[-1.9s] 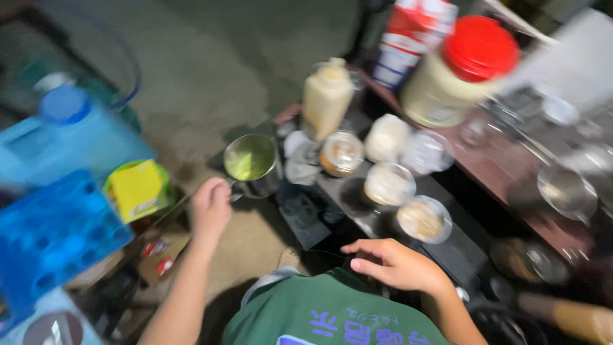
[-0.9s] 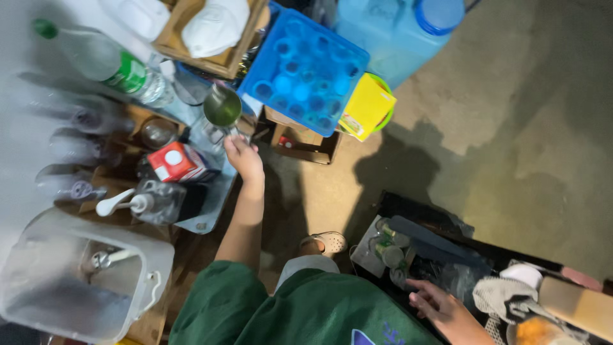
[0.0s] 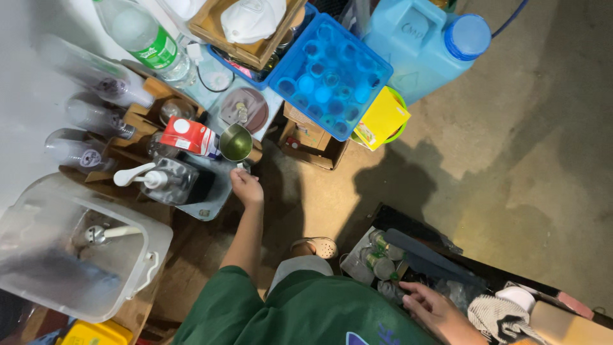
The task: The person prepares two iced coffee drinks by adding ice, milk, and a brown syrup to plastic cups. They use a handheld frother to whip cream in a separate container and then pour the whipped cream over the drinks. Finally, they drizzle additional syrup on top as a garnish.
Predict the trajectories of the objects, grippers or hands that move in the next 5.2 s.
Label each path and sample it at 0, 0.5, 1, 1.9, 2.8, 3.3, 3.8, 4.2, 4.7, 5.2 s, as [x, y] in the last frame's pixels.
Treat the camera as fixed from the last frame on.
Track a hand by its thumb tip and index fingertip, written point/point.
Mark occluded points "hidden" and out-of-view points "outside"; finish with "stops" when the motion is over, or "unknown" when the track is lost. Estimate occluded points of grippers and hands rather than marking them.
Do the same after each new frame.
steel pitcher with green residue: [239, 144] [232, 133] [220, 116] hidden hidden hidden hidden hidden hidden hidden
left hand: [239, 168]/[244, 170] [215, 150]/[219, 154] [310, 170]/[309, 167] outside outside unknown
right hand: [406, 301]/[401, 287] [405, 294]/[401, 279] [406, 260]/[405, 249] outside outside outside outside outside outside outside

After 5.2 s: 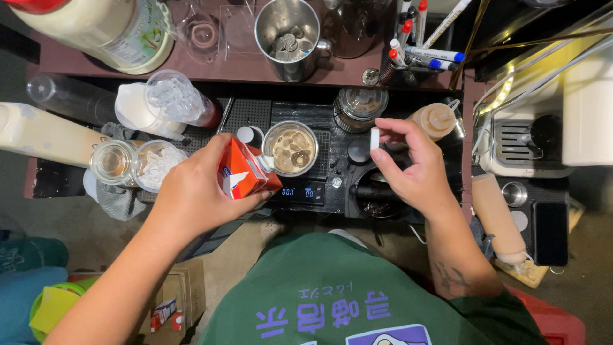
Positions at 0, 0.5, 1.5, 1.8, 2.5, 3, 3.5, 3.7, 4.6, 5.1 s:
plastic cup of iced coffee: [289, 149] [289, 149] [289, 149] [289, 149] [286, 144] [242, 159] [230, 165] [224, 167] stops
plastic cup of iced coffee: [158, 165] [158, 165] [158, 165] [158, 165] [158, 165] [158, 165] [158, 165] [158, 162] [305, 136] [301, 150]
red-topped milk carton: [242, 175] [244, 172] [251, 179] [246, 170] [184, 232] [88, 260] [62, 266] [56, 267] [175, 216] [232, 186]
small white screw cap: [374, 139] [384, 146] [387, 156] [382, 170] hidden hidden hidden hidden hidden hidden
left hand: [264, 197]/[232, 137] [263, 194]/[230, 134] [267, 203]/[238, 145] [266, 190]/[233, 133] [214, 251]/[166, 196] [133, 267]/[71, 230] [107, 272]/[44, 238] [102, 274]/[38, 238] [202, 233]/[155, 177] [259, 203]/[218, 146]
right hand: [373, 152]/[380, 122] [383, 158]/[389, 131] [386, 169]/[392, 141] [386, 176]/[381, 158] [294, 177]/[286, 109] [254, 183]/[253, 133] [208, 195]/[167, 126] [191, 180]/[164, 128] [309, 165]/[321, 112] [327, 220]/[319, 197]

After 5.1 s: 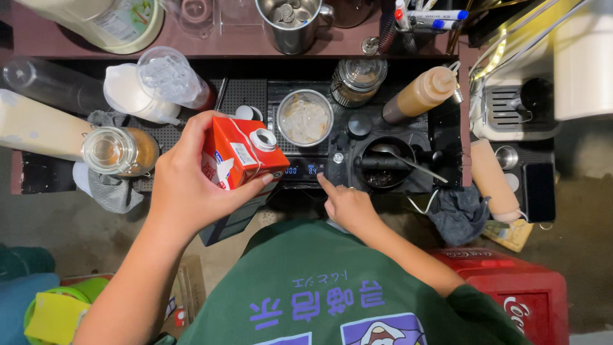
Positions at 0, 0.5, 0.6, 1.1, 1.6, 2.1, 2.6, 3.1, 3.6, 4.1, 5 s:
red-topped milk carton: [241, 158] [248, 156] [248, 155] [243, 154] [243, 156] [245, 158] [249, 152] [225, 222] [185, 241] [189, 181] [163, 135]
small white screw cap: hidden hidden hidden [343, 209] [343, 211] [344, 214] [338, 213] [291, 224] [126, 264] [120, 198] hidden
large squeeze bottle of light brown sauce: [494, 180] [494, 180] [494, 180] [494, 180] [494, 180] [494, 180] [494, 180] [494, 180] [494, 180] [494, 180] [514, 177]
left hand: [268, 177]/[222, 118] [284, 170]/[246, 111] [285, 166]/[247, 110] [279, 168]/[240, 107] [280, 172]/[242, 109] [282, 173]/[245, 111] [288, 166]/[248, 103] [232, 252]/[205, 192] [173, 278]/[147, 223] [179, 213]/[127, 170] [230, 228]/[197, 200]
right hand: [329, 199]/[320, 176] [322, 205]/[322, 194] [323, 206]/[322, 195] [333, 209]/[323, 201] [330, 203]/[320, 206] [326, 213]/[330, 219] [332, 217]/[336, 212] [287, 235]/[292, 217] [165, 274]/[136, 261] [143, 207]/[144, 183] [544, 188]/[555, 178]

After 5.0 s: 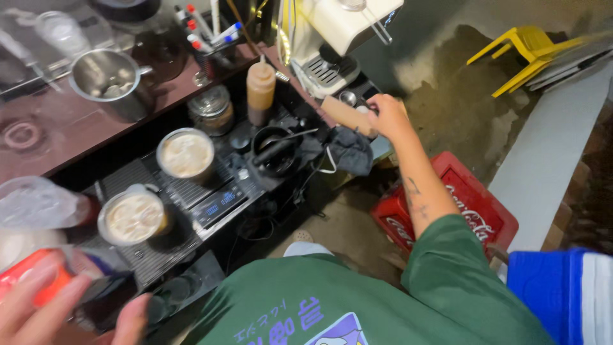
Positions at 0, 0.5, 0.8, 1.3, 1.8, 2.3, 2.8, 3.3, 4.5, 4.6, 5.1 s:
large squeeze bottle of light brown sauce: [349, 116] [351, 96] [262, 85] [52, 137] [71, 50] [138, 56] [131, 70] [134, 80] [162, 60] [157, 56] [119, 55]
left hand: [145, 283]/[83, 269] [329, 174]/[317, 157] [275, 92]/[264, 89] [25, 124]/[26, 123] [119, 71]/[34, 50] [72, 98]/[52, 60] [6, 277]/[33, 233] outside/[14, 256] [6, 281]/[32, 239] [3, 287]/[28, 243] outside/[8, 266]
right hand: [368, 111]/[368, 101] [358, 121]/[364, 100] [309, 117]/[297, 72] [171, 135]/[181, 135] [156, 116]/[127, 77] [123, 109]/[128, 76] [121, 115]/[127, 93] [126, 126]/[131, 108] [158, 99]/[165, 73] [152, 96]/[158, 74] [118, 96]/[123, 75]

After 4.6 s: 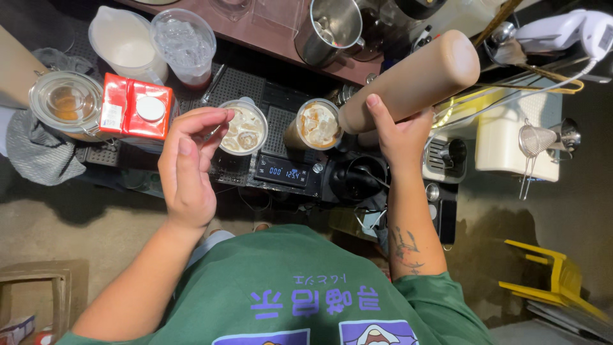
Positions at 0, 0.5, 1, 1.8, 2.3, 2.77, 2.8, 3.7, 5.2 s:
large squeeze bottle of light brown sauce: [410, 82] [392, 56] [370, 53] [379, 98] [410, 94] [408, 69] [407, 68] [368, 49] [435, 91]
left hand: [184, 137]/[215, 116] [153, 137]/[185, 114] [130, 138]/[165, 115] [160, 142]/[195, 124] [182, 134]/[213, 118] [168, 134]/[201, 115] [167, 134]/[199, 115] [113, 138]/[151, 116] [128, 142]/[162, 121]
right hand: [372, 98]/[389, 87] [355, 75]/[371, 65] [332, 75]/[344, 68] [341, 119]/[358, 107] [372, 112]/[388, 100] [370, 89]/[382, 81] [369, 87]/[381, 80] [330, 76]/[343, 67] [389, 101]/[414, 90]

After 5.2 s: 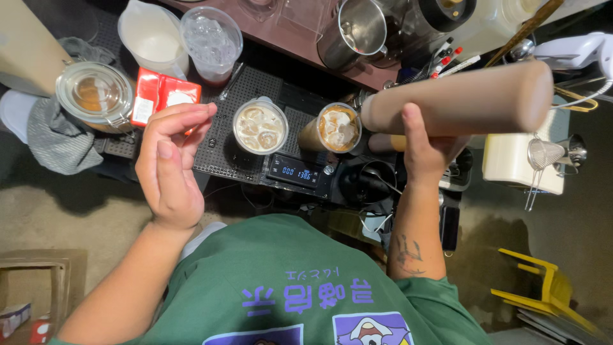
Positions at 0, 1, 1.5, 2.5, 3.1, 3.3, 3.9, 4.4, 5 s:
large squeeze bottle of light brown sauce: [455, 101] [339, 67] [309, 68] [292, 90] [306, 68] [302, 61] [262, 49] [267, 66] [298, 81]
left hand: [165, 140]/[195, 120] [82, 144]/[125, 123] [43, 169]/[96, 141] [244, 186]/[224, 147] [270, 155]/[227, 110] [269, 155]/[227, 110] [268, 155]/[223, 109] [271, 151]/[218, 103] [270, 152]/[226, 107]
right hand: [409, 108]/[434, 98] [300, 87]/[315, 78] [273, 86]/[289, 76] [263, 114]/[271, 107] [276, 97]/[291, 82] [271, 88]/[287, 72] [231, 82]/[244, 63] [238, 95]/[246, 83] [271, 114]/[279, 96]

